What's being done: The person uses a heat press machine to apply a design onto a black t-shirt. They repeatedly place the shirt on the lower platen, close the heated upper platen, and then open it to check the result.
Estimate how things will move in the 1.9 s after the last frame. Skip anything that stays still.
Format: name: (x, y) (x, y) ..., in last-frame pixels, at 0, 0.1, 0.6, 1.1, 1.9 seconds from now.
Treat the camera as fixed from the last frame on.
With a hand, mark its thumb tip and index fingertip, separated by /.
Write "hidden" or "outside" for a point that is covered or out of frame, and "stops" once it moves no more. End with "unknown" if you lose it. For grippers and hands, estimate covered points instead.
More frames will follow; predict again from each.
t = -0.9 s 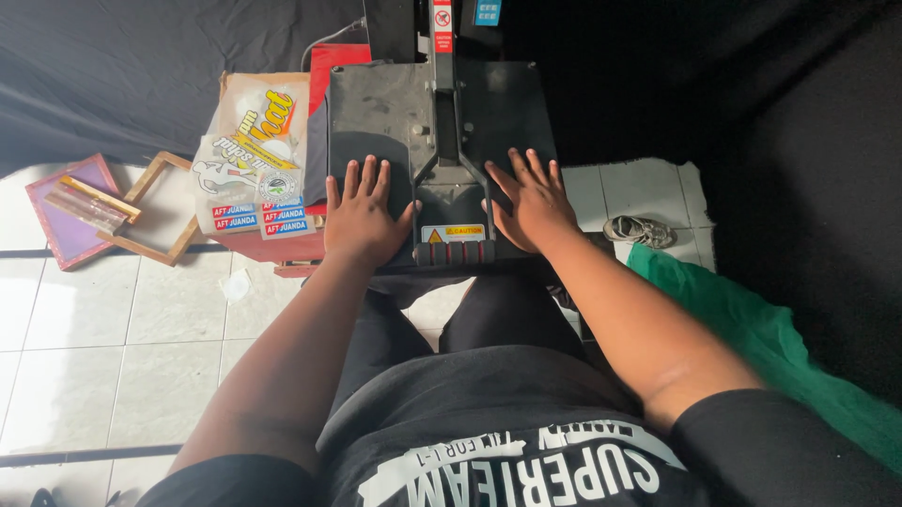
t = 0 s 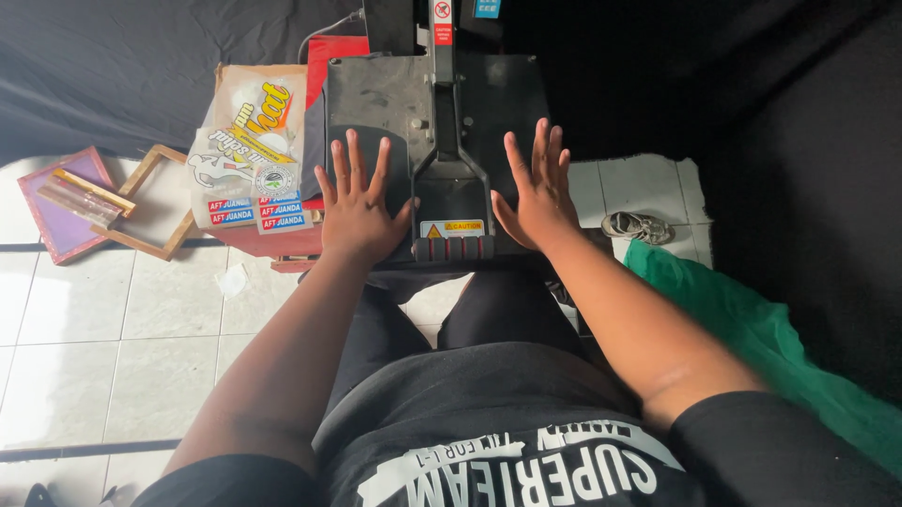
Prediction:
left hand: (416, 205)/(384, 139) (416, 206)/(387, 140) (416, 204)/(390, 143) (415, 201)/(395, 159) (415, 204)/(387, 140)
right hand: (495, 195)/(509, 135) (494, 195)/(505, 137) (494, 196)/(495, 144) (493, 199)/(489, 159) (499, 198)/(497, 140)

